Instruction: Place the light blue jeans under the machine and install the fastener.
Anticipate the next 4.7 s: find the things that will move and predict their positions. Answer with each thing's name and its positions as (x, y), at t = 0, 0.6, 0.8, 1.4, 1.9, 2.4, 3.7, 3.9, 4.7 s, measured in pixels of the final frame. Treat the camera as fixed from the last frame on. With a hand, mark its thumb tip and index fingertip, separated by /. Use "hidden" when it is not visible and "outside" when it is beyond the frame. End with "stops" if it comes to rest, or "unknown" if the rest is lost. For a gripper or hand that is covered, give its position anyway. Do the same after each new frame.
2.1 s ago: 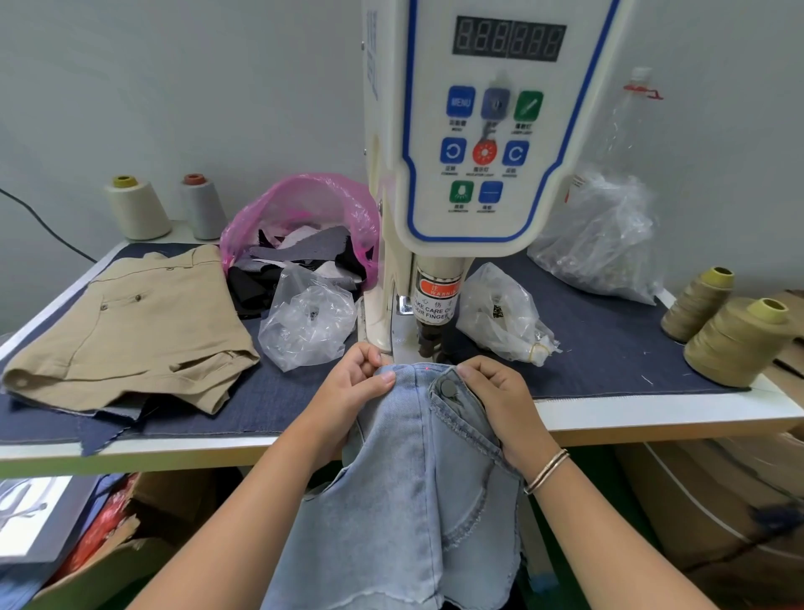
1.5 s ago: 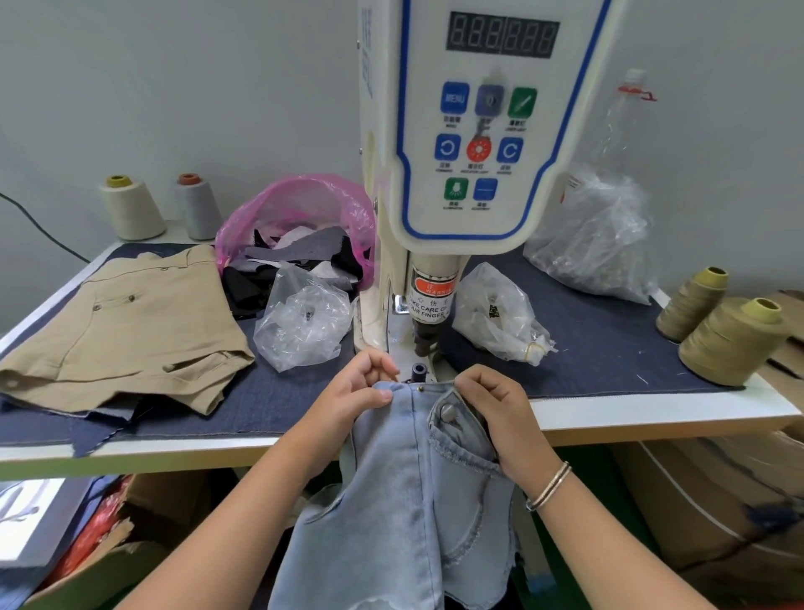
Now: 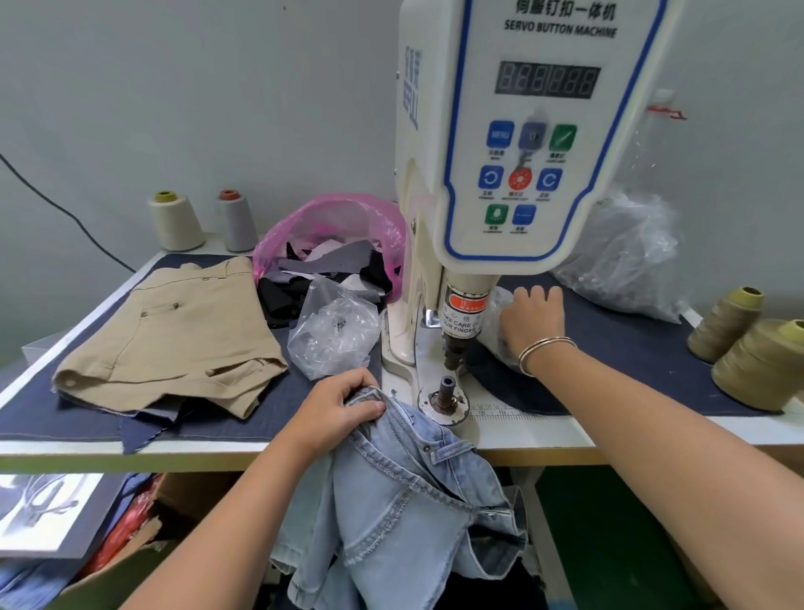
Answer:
light blue denim shorts: (400, 503) (393, 507) (394, 508) (394, 508) (396, 506) (380, 515) (382, 502) (380, 504) (390, 504)
small metal rivet cap: hidden (518, 324) (519, 325) (453, 372) (453, 369) hidden hidden hidden hidden
right hand: (514, 322)/(514, 316) (515, 317)/(519, 322) (512, 323)/(519, 326) (451, 373)/(451, 378) (457, 373)/(445, 374) (401, 381)/(383, 376) (339, 318)/(333, 322) (342, 318)/(336, 317) (458, 389)/(450, 383)

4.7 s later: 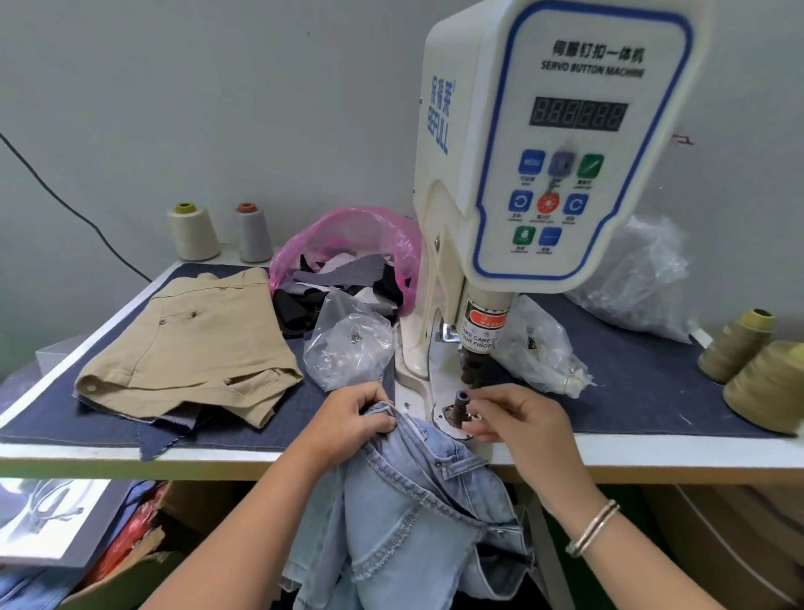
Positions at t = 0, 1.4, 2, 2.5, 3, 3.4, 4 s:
light blue denim shorts: (404, 518) (404, 518) (403, 526) (461, 517) (448, 510) stops
left hand: (393, 424)/(387, 420) (392, 424)/(388, 421) (427, 422)/(428, 419) (417, 438)/(423, 423) (418, 417)/(426, 407) (422, 417)/(417, 392) (413, 416)/(406, 394)
right hand: (473, 404)/(467, 397) (474, 399)/(467, 394) (447, 468)/(462, 463) (484, 403)/(484, 411) (487, 394)/(486, 405) stops

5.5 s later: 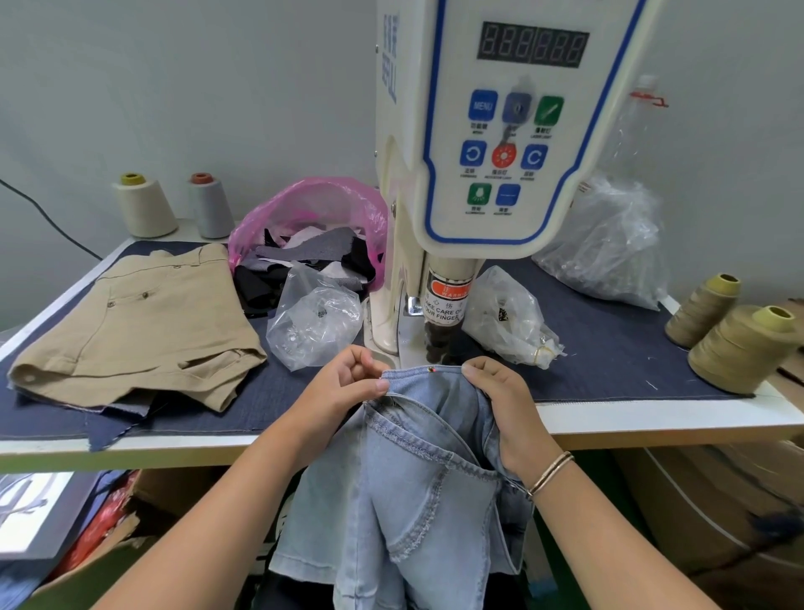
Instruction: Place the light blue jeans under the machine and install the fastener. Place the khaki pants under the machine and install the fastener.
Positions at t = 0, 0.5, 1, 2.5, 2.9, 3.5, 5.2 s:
light blue denim shorts: (415, 484) (415, 522) (398, 524) (478, 452) hidden outside outside
small metal rivet cap: (431, 370) (413, 434) (385, 456) hidden hidden hidden hidden
left hand: (384, 388)/(373, 370) (392, 383)/(404, 402) (389, 383)/(407, 388) (187, 316)/(189, 320) (246, 217)/(296, 259) outside/(4, 97) unknown
right hand: (459, 367)/(457, 379) (455, 417)/(453, 426) (419, 409)/(419, 405) unknown

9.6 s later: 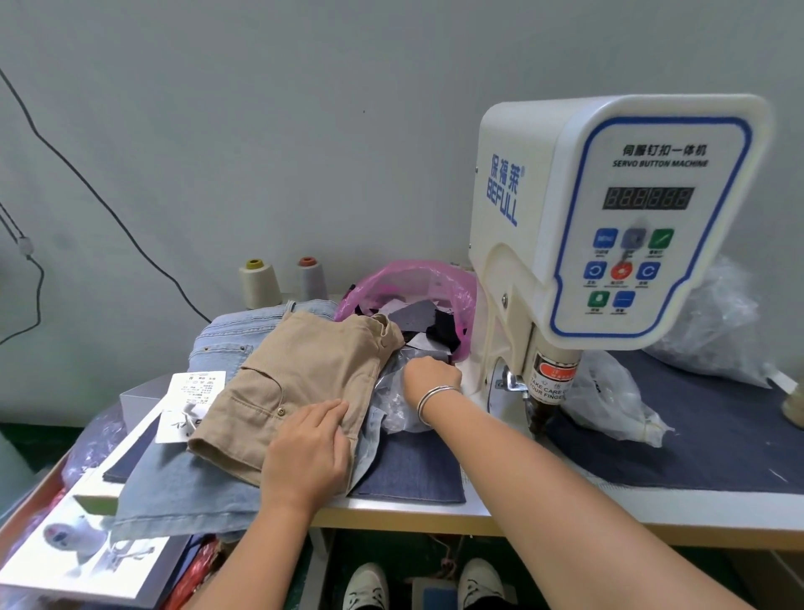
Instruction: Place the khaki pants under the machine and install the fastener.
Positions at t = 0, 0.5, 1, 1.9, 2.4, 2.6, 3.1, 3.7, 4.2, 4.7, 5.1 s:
left hand: (339, 428)/(342, 418) (338, 428)/(341, 419) (337, 428)/(341, 418) (336, 423)/(337, 411) (333, 423)/(338, 411) (335, 423)/(338, 411) (335, 423)/(338, 413) (335, 422)/(337, 411) (337, 423)/(338, 411) (336, 423)/(338, 411) (326, 404)/(329, 385)
right hand: (425, 376)/(415, 371) (420, 380)/(422, 385) (417, 369)/(422, 381) (532, 437)/(537, 445) (532, 441)/(523, 441) (567, 412)/(557, 411) (578, 379)/(584, 368) (592, 384)/(586, 379) (532, 444)/(535, 455) (536, 434)/(528, 439) (543, 432)/(524, 442)

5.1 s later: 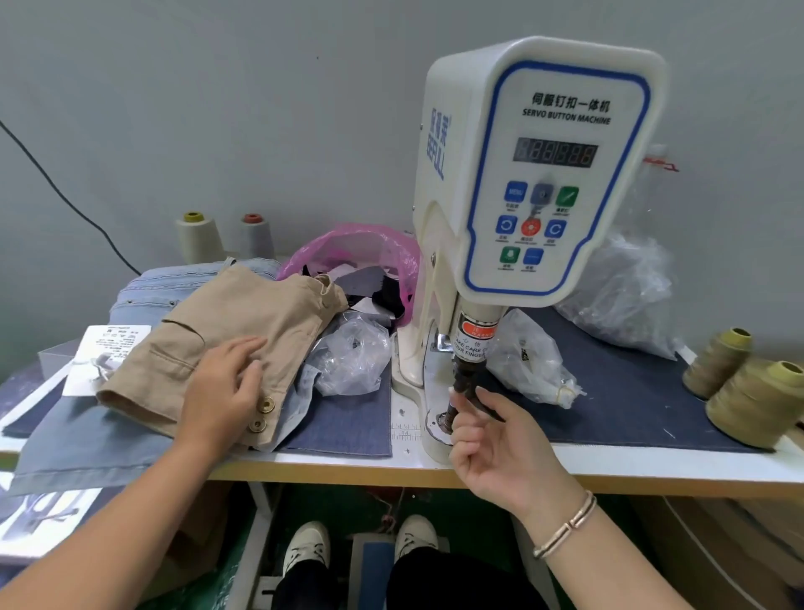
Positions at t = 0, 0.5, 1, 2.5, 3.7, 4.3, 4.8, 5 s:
khaki shorts with metal buttons: (229, 333) (230, 350) (272, 424) (457, 500) (425, 511) (382, 504) stops
left hand: (256, 360)/(262, 342) (206, 281)/(205, 283) (304, 249)/(331, 251) (431, 405)/(428, 412) (399, 405)/(396, 417) (370, 402)/(367, 416) stops
right hand: (465, 389)/(445, 398) (403, 455)/(387, 455) (362, 301)/(338, 301) (481, 403)/(468, 408) (498, 414)/(488, 408) (522, 355)/(519, 354) (497, 359)/(508, 344) (510, 365)/(512, 360)

